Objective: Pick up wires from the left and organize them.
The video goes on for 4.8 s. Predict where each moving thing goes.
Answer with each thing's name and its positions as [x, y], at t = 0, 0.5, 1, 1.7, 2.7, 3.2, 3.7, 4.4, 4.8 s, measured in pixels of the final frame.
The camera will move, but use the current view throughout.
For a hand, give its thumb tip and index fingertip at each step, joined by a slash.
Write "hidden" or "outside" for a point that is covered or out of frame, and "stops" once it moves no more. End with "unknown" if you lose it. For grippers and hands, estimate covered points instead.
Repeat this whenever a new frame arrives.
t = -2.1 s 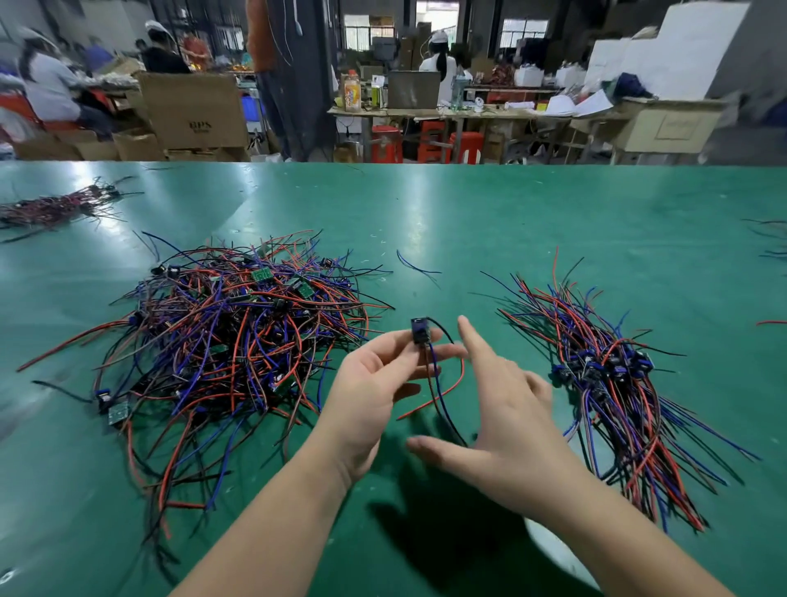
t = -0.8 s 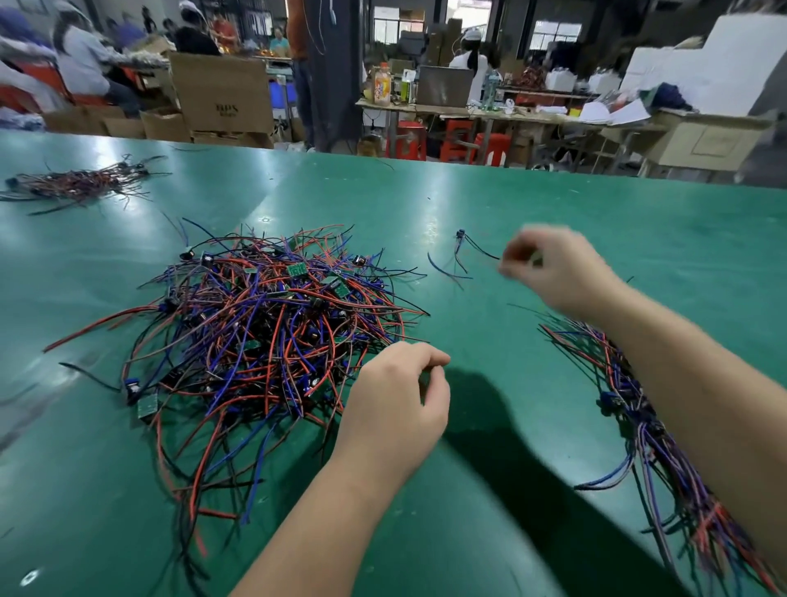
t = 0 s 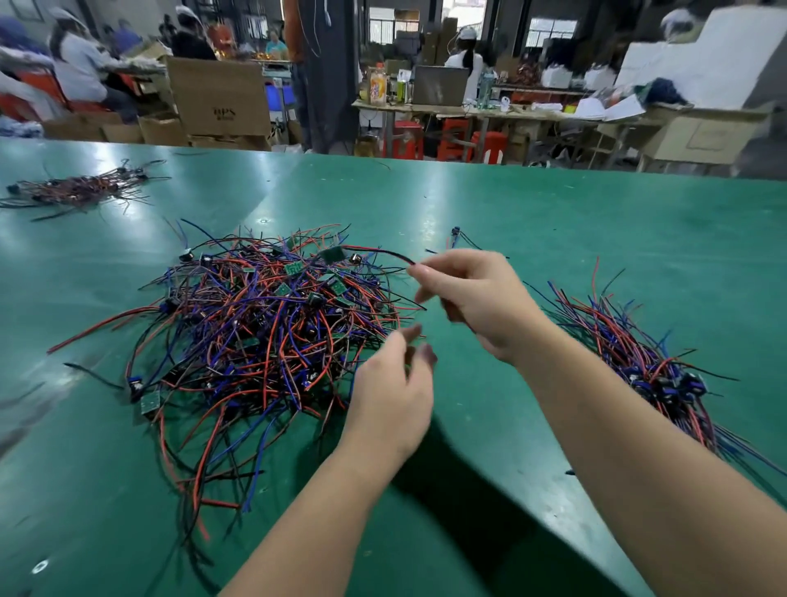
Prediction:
circuit module with red, blue and black wires: [333, 255] [449, 367] [501, 407] [507, 400] [542, 493] [512, 404] [519, 422] [497, 411] [616, 335]
left hand: [425, 340]/[431, 329] [459, 337]/[439, 311] [535, 440]/[488, 345] [524, 405]/[495, 402] [569, 497]/[585, 494] [553, 427]/[507, 402] [540, 437]/[528, 435] [518, 418]/[501, 419] [486, 383]/[489, 403]
right hand: [408, 267]/[409, 274] [500, 403]/[487, 416] [514, 387]/[496, 386] [511, 392]/[501, 368] [600, 334]/[584, 345] [513, 385]/[498, 384] [510, 391]/[514, 390] [503, 416]/[501, 387] [603, 344]/[615, 316]

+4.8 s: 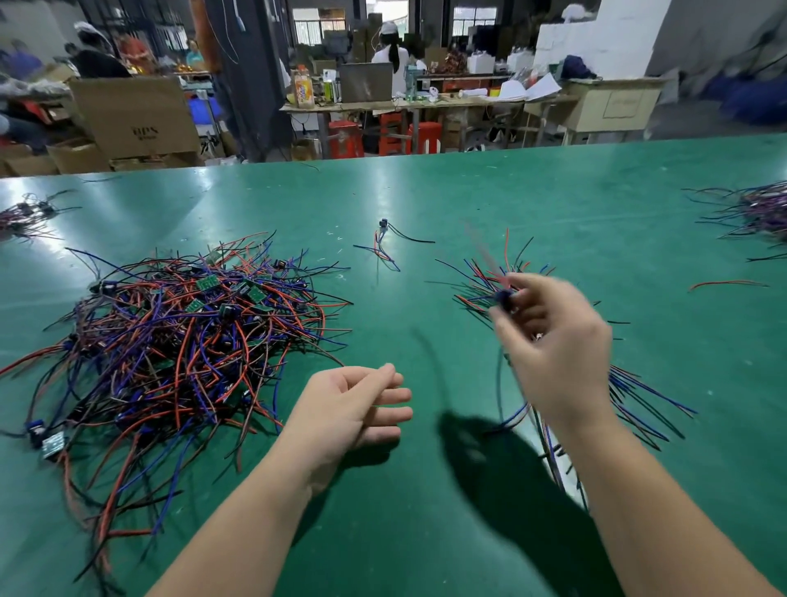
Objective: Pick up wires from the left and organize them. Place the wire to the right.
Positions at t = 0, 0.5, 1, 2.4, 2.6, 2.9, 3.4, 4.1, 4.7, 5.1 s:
circuit module with red, blue and black wires: [505, 299] [546, 335] hidden hidden hidden hidden hidden hidden hidden hidden
circuit module with red, blue and black wires: hidden hidden [313, 262] [409, 395] [421, 402] [425, 425] [446, 487] [409, 365] [442, 427] [439, 427]
left hand: [396, 365]/[403, 383] [288, 371]/[267, 357] [291, 311]/[293, 288] [411, 378]/[414, 374] [421, 386]/[409, 379] [437, 412]/[431, 406] [462, 465]/[477, 458] [432, 396]/[392, 366] [453, 435]/[444, 424] [454, 438]/[443, 427]
right hand: [496, 310]/[502, 282] [532, 330]/[525, 321] [482, 338]/[469, 336] [413, 379]/[410, 387] [418, 385]/[411, 382] [434, 366]/[434, 361] [472, 324]/[483, 322] [426, 357]/[404, 355] [451, 351]/[448, 346] [458, 340]/[455, 337]

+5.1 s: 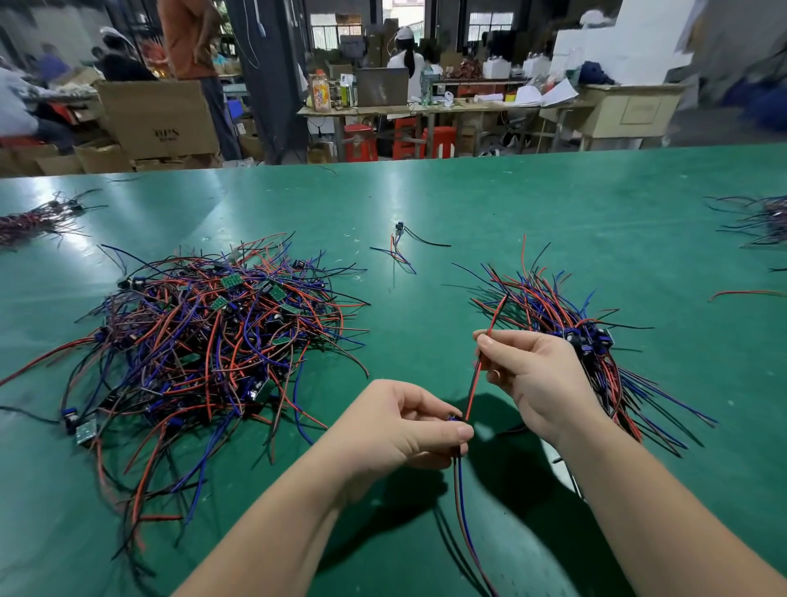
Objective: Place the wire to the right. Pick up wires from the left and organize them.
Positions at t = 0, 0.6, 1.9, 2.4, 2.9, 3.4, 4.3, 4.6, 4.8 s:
circuit module with red, blue and black wires: [456, 427] [463, 444] [445, 355] [559, 337] hidden hidden hidden hidden hidden
green circuit board with red and black wires: hidden hidden hidden hidden hidden [277, 328] [475, 302] [451, 314] [436, 329]
left hand: [471, 437]/[461, 426] [477, 456]/[469, 443] [422, 363]/[430, 364] [310, 366]/[303, 356] [289, 330]/[277, 303] [255, 361]/[272, 332] [466, 399]/[472, 395] [408, 340]/[433, 357] [394, 336]/[440, 351]
right hand: [475, 342]/[472, 339] [500, 326]/[496, 334] [434, 368]/[445, 354] [547, 339]/[550, 315] [514, 351]/[510, 331] [474, 370]/[467, 355] [472, 343]/[452, 323] [457, 361]/[434, 333] [440, 383]/[413, 357]

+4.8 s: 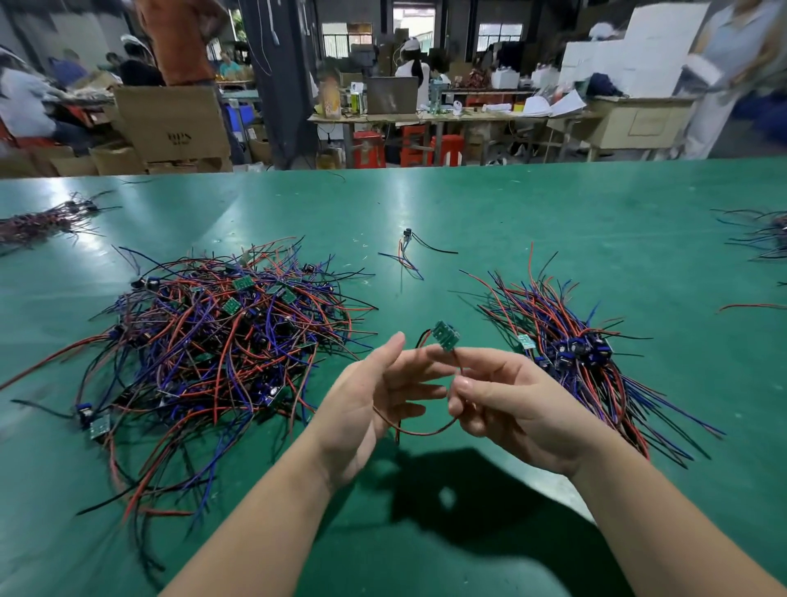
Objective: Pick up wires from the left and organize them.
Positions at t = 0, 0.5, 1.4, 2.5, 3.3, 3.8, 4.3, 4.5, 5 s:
green circuit board with red and black wires: [445, 335] [424, 344] [441, 240] stops
circuit module with red, blue and black wires: hidden hidden hidden [455, 361] [378, 336] [434, 372] [443, 380] [440, 387] [474, 442]
left hand: [405, 340]/[449, 356] [406, 348]/[408, 332] [313, 327]/[317, 348] [435, 382]/[449, 364] [385, 333]/[377, 337] [442, 381]/[431, 368] [451, 390]/[453, 384] [456, 393]/[453, 400] [493, 458]/[484, 462]
right hand: [449, 387]/[422, 362] [443, 404]/[429, 382] [440, 322]/[427, 313] [465, 358]/[461, 344] [431, 429]/[406, 425] [446, 374]/[433, 368] [446, 372]/[441, 369] [440, 379]/[445, 386] [513, 324]/[518, 315]

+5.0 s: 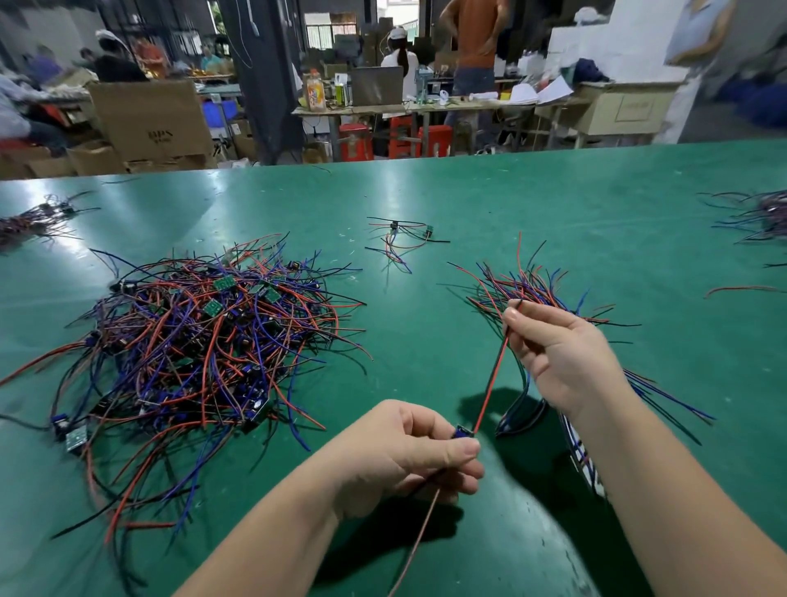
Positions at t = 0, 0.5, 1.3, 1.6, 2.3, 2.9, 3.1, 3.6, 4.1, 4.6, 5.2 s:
circuit module with red, blue and black wires: [462, 438] [428, 392] [472, 344] [446, 379] [470, 419] [473, 468] [463, 459] [425, 396] [524, 329] hidden hidden
left hand: [480, 455]/[472, 460] [454, 415]/[447, 390] [438, 389]/[463, 378] [459, 395]/[456, 396] [492, 445]/[474, 443] [483, 487]/[468, 485] [470, 474]/[472, 459] [431, 403]/[444, 386] [361, 372]/[392, 344] [304, 326]/[309, 306] [427, 405]/[418, 323]
right hand: [500, 315]/[505, 307] [484, 332]/[468, 338] [474, 328]/[465, 324] [442, 363]/[434, 365] [456, 405]/[442, 398] [502, 337]/[505, 337] [500, 327]/[502, 328] [413, 390]/[423, 389] [509, 330]/[514, 327] [477, 359]/[469, 347] [439, 345]/[424, 344]

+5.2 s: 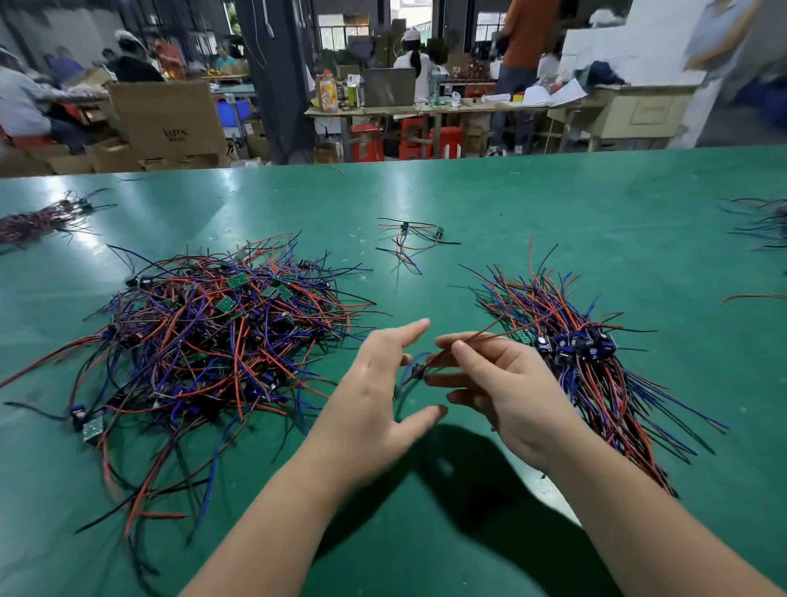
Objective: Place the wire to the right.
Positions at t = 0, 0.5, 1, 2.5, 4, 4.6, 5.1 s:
circuit module with red, blue and black wires: [418, 370] [425, 360] [471, 344] [457, 424] [453, 375] [475, 463] [431, 387]
circuit module with red, blue and black wires: hidden [378, 344] [407, 341] stops
left hand: [436, 405]/[429, 324] [397, 343]/[398, 317] [380, 344]/[380, 313] [476, 414]/[475, 418] [442, 368]/[438, 358] [492, 465]/[471, 444] [434, 374]/[423, 380]
right hand: [449, 347]/[435, 345] [468, 332]/[460, 347] [519, 301]/[506, 311] [450, 387]/[457, 387] [459, 360]/[451, 355] [519, 318]/[519, 326] [417, 407]/[419, 373]

